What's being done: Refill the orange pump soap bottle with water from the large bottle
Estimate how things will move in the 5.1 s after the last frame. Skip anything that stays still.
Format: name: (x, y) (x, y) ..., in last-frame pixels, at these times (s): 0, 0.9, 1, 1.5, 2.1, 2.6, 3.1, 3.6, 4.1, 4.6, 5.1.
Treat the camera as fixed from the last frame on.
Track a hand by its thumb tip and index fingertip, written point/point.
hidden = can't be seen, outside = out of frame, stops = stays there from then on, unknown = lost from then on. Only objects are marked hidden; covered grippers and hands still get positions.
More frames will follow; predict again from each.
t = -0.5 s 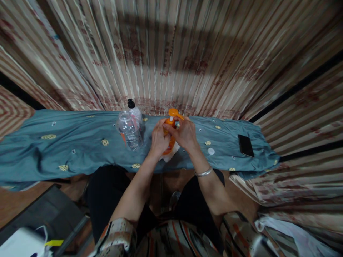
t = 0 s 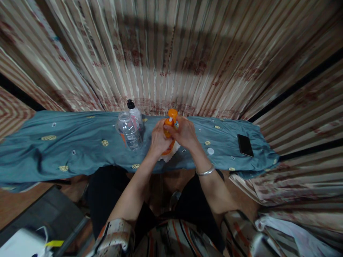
white paper tissue: (172, 153) (172, 153) (172, 153) (172, 153) (172, 153) (172, 153) (166, 156) (175, 149) (165, 131) (166, 127) (162, 123)
left hand: (175, 129)/(170, 120) (175, 135)/(168, 116) (175, 135)/(166, 116) (175, 135)/(163, 111) (174, 132)/(163, 109) (175, 136)/(164, 114) (167, 136)/(164, 127) (165, 137)/(163, 131) (168, 140)/(165, 134) stops
right hand: (162, 125)/(166, 122) (164, 127)/(165, 122) (164, 125)/(166, 123) (164, 125)/(165, 124) (162, 125)/(167, 118) (187, 153)/(189, 145) (170, 144)/(170, 143) (183, 143)/(185, 151) (166, 131)/(172, 120) (161, 134)/(163, 125) unknown

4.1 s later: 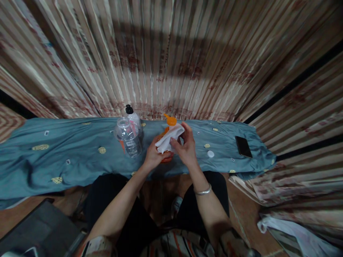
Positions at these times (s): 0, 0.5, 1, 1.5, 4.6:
orange soap bottle: (167, 146) (167, 146) (167, 144) (170, 144) (168, 138)
orange pump head: (171, 121) (176, 124) (171, 123) (178, 126) (173, 116)
white paper tissue: (169, 138) (170, 134) (165, 130) (160, 125) (175, 146)
left hand: (168, 145)/(165, 138) (168, 146)/(165, 140) (168, 146)/(166, 138) (169, 146)/(166, 138) (168, 154)/(161, 137)
right hand: (167, 136)/(172, 125) (162, 140)/(163, 130) unknown

